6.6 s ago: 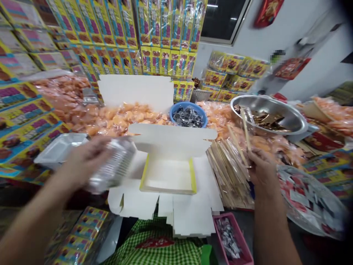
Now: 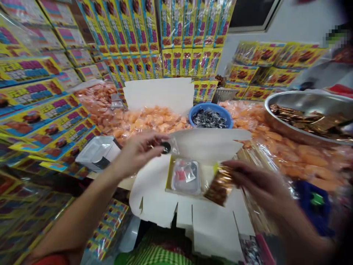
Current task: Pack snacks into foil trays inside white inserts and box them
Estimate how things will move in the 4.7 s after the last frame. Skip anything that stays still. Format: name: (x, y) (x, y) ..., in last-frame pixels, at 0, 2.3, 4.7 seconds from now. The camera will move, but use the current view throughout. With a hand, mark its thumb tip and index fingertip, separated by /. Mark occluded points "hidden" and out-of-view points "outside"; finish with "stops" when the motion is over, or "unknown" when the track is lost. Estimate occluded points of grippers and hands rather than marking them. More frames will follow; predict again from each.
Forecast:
gold foil packet: (220, 185) (176, 181) (176, 181)
left hand: (162, 148)/(167, 139) (173, 166)/(180, 150) (178, 165)/(172, 157)

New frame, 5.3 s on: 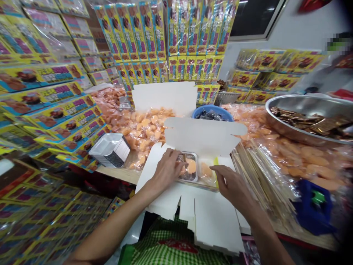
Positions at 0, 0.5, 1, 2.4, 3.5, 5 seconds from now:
yellow printed snack box with white interior: (197, 169) (197, 169) (196, 168) (201, 178) (198, 161) (197, 163)
left hand: (182, 164)/(183, 155) (198, 172)/(199, 172) (173, 137)/(170, 142) (182, 192)/(183, 159) (186, 149)/(182, 150) (180, 152)/(183, 155)
right hand: (218, 173)/(209, 169) (233, 161)/(227, 157) (231, 141)/(228, 143) (221, 187)/(215, 168) (227, 149)/(234, 157) (224, 166)/(213, 155)

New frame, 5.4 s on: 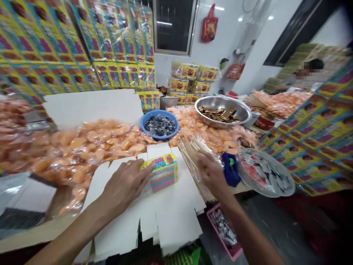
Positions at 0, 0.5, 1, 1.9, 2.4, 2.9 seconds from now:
left hand: (148, 172)/(156, 164) (153, 175)/(159, 168) (156, 175)/(157, 176) (167, 170)/(163, 168) (162, 172)/(161, 171) (142, 189)/(143, 173)
right hand: (202, 163)/(195, 156) (233, 172)/(235, 175) (211, 178)/(210, 177) (172, 174)/(178, 157) (236, 173)/(236, 175) unknown

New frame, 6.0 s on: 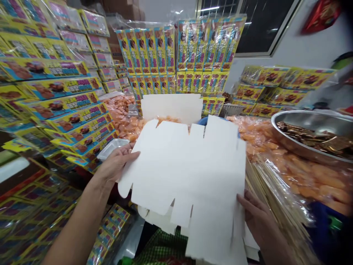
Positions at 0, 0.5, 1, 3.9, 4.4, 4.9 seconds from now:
yellow printed snack box with white interior: (185, 173) (210, 190) (211, 181) (207, 177) (205, 189) (196, 168)
left hand: (141, 150)/(143, 148) (209, 186)/(200, 168) (194, 206)/(191, 176) (174, 169)/(175, 171) (185, 217)/(187, 202) (174, 188)/(175, 169)

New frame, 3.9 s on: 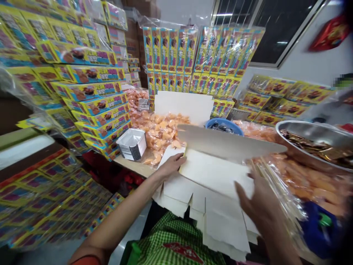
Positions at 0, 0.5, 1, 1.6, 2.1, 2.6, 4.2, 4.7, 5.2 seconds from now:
yellow printed snack box with white interior: (215, 171) (212, 178) (206, 159) (199, 158) (197, 161) (208, 147) (212, 174) stops
left hand: (190, 158)/(189, 161) (198, 200)/(199, 189) (189, 175)/(190, 158) (190, 167)/(187, 174) (192, 168)/(179, 161) (206, 170)/(191, 150) unknown
right hand: (233, 182)/(238, 171) (229, 187)/(233, 198) (210, 164)/(211, 165) (225, 188)/(222, 191) (198, 181)/(193, 183) (210, 176)/(203, 173) unknown

